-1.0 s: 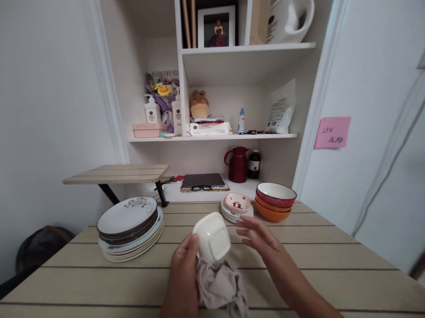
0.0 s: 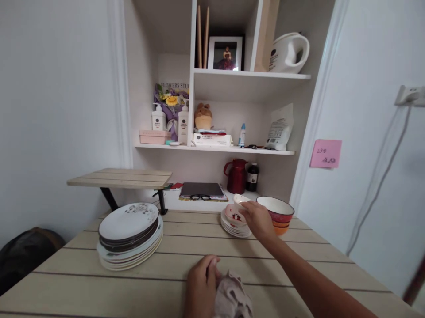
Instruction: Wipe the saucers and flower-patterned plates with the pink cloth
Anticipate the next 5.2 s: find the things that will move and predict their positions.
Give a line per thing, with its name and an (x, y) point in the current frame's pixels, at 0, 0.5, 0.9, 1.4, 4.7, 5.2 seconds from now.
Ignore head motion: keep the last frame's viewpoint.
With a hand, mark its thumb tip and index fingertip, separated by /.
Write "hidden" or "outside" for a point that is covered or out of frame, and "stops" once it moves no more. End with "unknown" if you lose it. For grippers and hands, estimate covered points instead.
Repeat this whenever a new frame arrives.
small white square saucer: (242, 203) (235, 210) (236, 211) stops
pink cloth: (232, 297) (232, 297) (232, 297) (232, 297) hidden (207, 282)
white flower-patterned plate: (129, 221) (129, 221) (129, 221) (129, 221) hidden (169, 217)
right hand: (242, 209)/(237, 208) (237, 215)/(230, 209) (236, 221)/(230, 215) (232, 222)/(227, 215) unknown

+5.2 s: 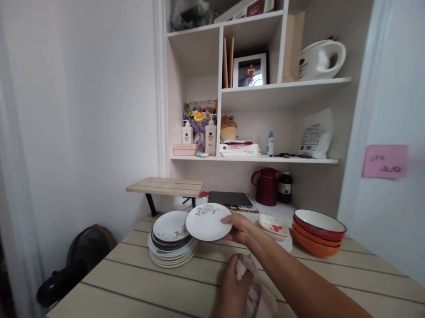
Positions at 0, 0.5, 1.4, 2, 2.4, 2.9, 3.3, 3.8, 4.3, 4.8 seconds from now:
pink cloth: (256, 287) (243, 281) (263, 266) (288, 292) (262, 271) (252, 260) (256, 265) (276, 261) (284, 289) (256, 266)
white flower-patterned plate: (209, 222) (291, 271) (283, 291) (282, 293) (284, 299) (284, 292) (282, 288) (283, 288) (281, 296) (282, 289)
left hand: (253, 273)/(246, 257) (237, 255)/(225, 247) (269, 279)/(257, 252) (290, 311)/(302, 285) (255, 276)/(262, 258) (260, 283)/(260, 255) (271, 291)/(283, 275) (274, 287)/(296, 269) outside/(311, 308) (259, 293)/(267, 268)
right hand: (221, 222)/(219, 209) (298, 282)/(287, 264) (290, 275)/(272, 274) (296, 272)/(273, 270) (293, 272)/(272, 273) (297, 271)/(273, 272) stops

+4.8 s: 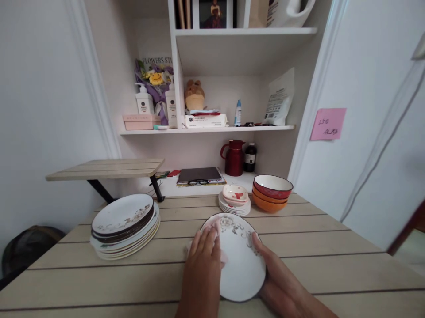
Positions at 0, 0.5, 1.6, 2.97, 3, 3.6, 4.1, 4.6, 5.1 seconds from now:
pink cloth: (213, 237) (218, 236) (222, 261) (208, 236) (208, 236) (215, 250) (226, 240) (258, 282) (225, 264)
white flower-patterned plate: (232, 256) (228, 267) (232, 259) (233, 253) (233, 252) (237, 286) (235, 257) (232, 253) (231, 257)
left hand: (215, 260)/(223, 236) (218, 256)/(226, 234) (237, 270)/(245, 245) (211, 236)/(196, 221) (211, 235)/(198, 223) (218, 252)/(212, 236) (207, 260)/(224, 234) (262, 288)/(264, 261) (201, 234)/(198, 218)
right hand: (249, 234)/(230, 236) (244, 238)/(229, 241) (248, 236)/(231, 237) (251, 234)/(231, 235) (251, 234)/(230, 235) (245, 268)/(229, 255) (245, 238)/(233, 239) (248, 238)/(240, 244) (247, 237)/(230, 238)

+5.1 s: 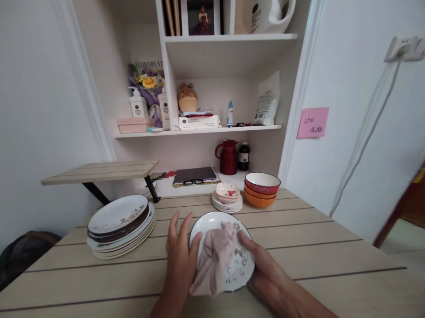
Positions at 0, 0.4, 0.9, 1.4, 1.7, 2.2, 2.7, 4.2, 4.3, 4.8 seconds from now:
pink cloth: (215, 257) (232, 243) (212, 226) (229, 235) (213, 230) (207, 224) (231, 244) (209, 225) (208, 228) (225, 236)
white flower-patterned plate: (222, 251) (229, 241) (222, 255) (225, 250) (234, 239) (220, 265) (219, 266) (224, 257) (225, 254) (223, 259)
left hand: (194, 230)/(191, 216) (235, 275)/(236, 244) (212, 244)/(212, 235) (222, 252)/(229, 240) (213, 248)/(216, 244) (203, 242)/(207, 235) (228, 256)/(234, 249) (206, 241)/(210, 236) (208, 243)/(210, 242) (220, 249)/(224, 249)
right hand: (236, 231)/(222, 233) (242, 226)/(227, 227) (235, 232)/(222, 234) (239, 228)/(225, 233) (245, 227)/(234, 228) (231, 236)/(219, 240) (234, 234)/(222, 241) (234, 234)/(222, 237) (238, 232)/(224, 236) (235, 232)/(222, 239)

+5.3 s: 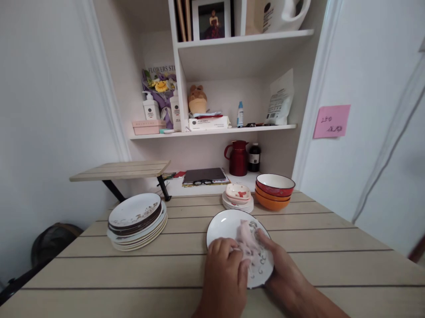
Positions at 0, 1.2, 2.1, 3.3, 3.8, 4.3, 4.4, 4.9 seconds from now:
pink cloth: (246, 242) (240, 251) (228, 259) (240, 271) (227, 243) (229, 269) (222, 256) (254, 282)
white flower-patterned plate: (240, 248) (241, 245) (232, 250) (239, 257) (242, 266) (243, 263) (245, 264) (241, 261)
right hand: (252, 230)/(237, 234) (256, 223)/(237, 229) (241, 268)/(226, 245) (258, 294)/(243, 295) (244, 254)/(225, 250) (252, 285)/(231, 288) (241, 270)/(221, 271) (270, 288)/(248, 290)

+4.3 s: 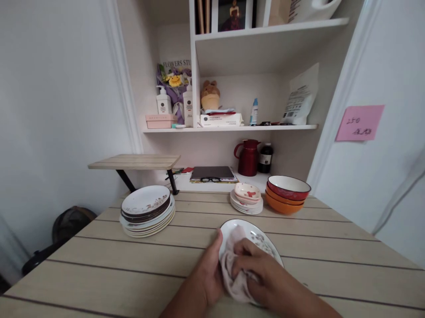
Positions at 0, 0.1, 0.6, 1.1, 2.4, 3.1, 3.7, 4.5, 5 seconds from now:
pink cloth: (236, 265) (229, 252) (261, 281) (241, 232) (227, 243) (242, 264) (255, 263) (253, 256) (244, 241)
left hand: (225, 229)/(249, 237) (226, 228)/(249, 235) (224, 230)/(245, 234) (228, 231)/(243, 233) (219, 227)/(242, 231) (227, 230)/(247, 238) (223, 229)/(244, 235) (224, 229)/(241, 234) (226, 230)/(240, 232)
right hand: (259, 284)/(237, 283) (248, 268)/(228, 266) (279, 289)/(255, 288) (260, 247)/(240, 236) (236, 261)/(221, 240) (243, 279)/(239, 267) (272, 267)/(263, 267) (267, 262)/(250, 258) (250, 279)/(242, 254)

